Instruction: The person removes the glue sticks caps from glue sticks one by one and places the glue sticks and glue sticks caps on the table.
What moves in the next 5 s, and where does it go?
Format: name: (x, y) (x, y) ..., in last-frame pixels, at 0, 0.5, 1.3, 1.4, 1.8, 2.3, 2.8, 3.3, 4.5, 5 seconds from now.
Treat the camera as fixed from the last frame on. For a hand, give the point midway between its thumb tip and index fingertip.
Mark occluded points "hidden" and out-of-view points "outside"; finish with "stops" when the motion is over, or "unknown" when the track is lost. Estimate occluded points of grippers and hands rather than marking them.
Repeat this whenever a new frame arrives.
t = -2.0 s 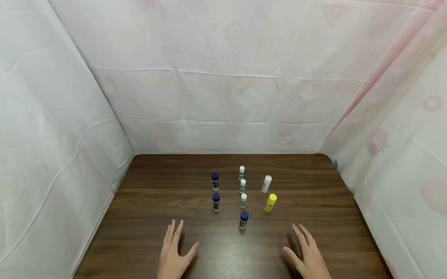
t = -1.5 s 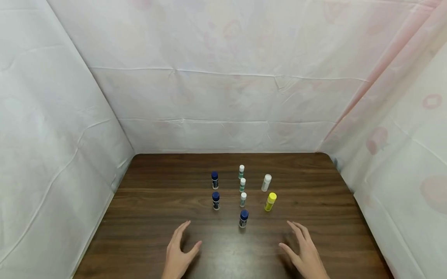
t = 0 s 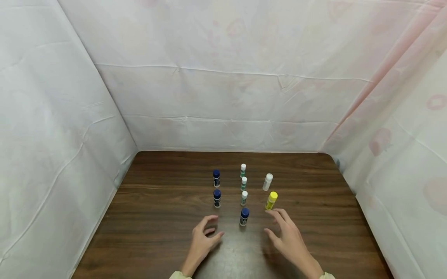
dark blue glue stick: (244, 219) (244, 219) (244, 219) (244, 219) (244, 219) (241, 217) (238, 215) (236, 216) (230, 231) (220, 231)
dark blue glue stick cap: (245, 212) (245, 212) (245, 212) (245, 212) (245, 212) (244, 212) (246, 213) (248, 214) (248, 229) (254, 229)
left hand: (220, 227) (227, 226) (241, 222) (241, 221) (244, 221) (241, 219) (239, 218) (237, 219) (232, 235) (219, 235)
right hand: (265, 224) (259, 222) (251, 218) (251, 217) (249, 216) (247, 215) (243, 215) (243, 218) (245, 234) (249, 235)

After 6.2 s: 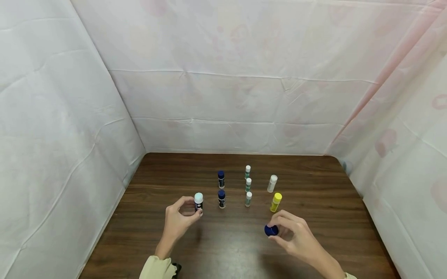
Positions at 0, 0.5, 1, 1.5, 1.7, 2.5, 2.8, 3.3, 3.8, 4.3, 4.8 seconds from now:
dark blue glue stick: (198, 204) (193, 198) (193, 188) (192, 184) (194, 183) stops
dark blue glue stick cap: (271, 230) (281, 236) (288, 245) (294, 253) (297, 257) (298, 266) (300, 265) (299, 265) (300, 261) (301, 251) (300, 248)
left hand: (197, 209) (192, 201) (191, 192) (191, 188) (192, 186) (192, 185) (193, 184) (194, 184) (193, 186) (192, 195) (197, 209)
right hand: (269, 236) (279, 243) (288, 250) (293, 259) (294, 262) (295, 272) (294, 272) (294, 271) (298, 266) (301, 256) (300, 253)

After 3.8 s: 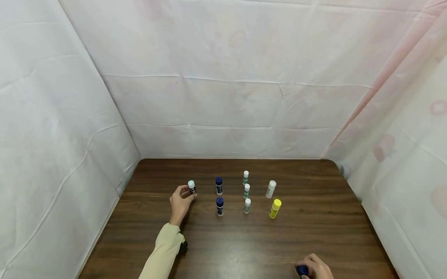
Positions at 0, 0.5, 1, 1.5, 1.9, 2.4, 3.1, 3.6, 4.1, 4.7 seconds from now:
dark blue glue stick cap: (302, 270) (302, 260) (302, 257) (299, 258) (299, 258) (299, 258) hidden hidden hidden hidden
left hand: (190, 192) (189, 202) (195, 217) (198, 219) (200, 220) (203, 219) (208, 214) (213, 211) (218, 209) (219, 208)
right hand: (299, 274) (303, 264) (302, 261) (302, 254) (296, 244) (284, 234) (264, 218) (252, 213) (243, 208) (234, 204)

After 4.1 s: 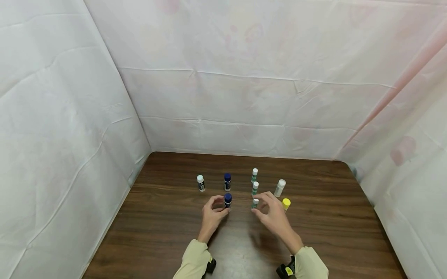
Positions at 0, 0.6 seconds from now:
right hand: (251, 206) (242, 201)

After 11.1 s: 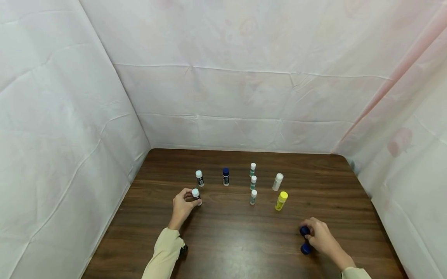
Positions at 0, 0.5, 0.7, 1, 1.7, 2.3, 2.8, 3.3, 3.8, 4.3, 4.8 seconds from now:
left hand: (196, 199) (195, 200) (192, 203) (192, 209) (203, 213) (213, 211) (221, 209) (227, 207) (235, 205) (242, 203) (247, 201)
right hand: (304, 234) (309, 233) (312, 231) (311, 228) (301, 220) (289, 215) (281, 210) (275, 207) (266, 202) (259, 200) (256, 198)

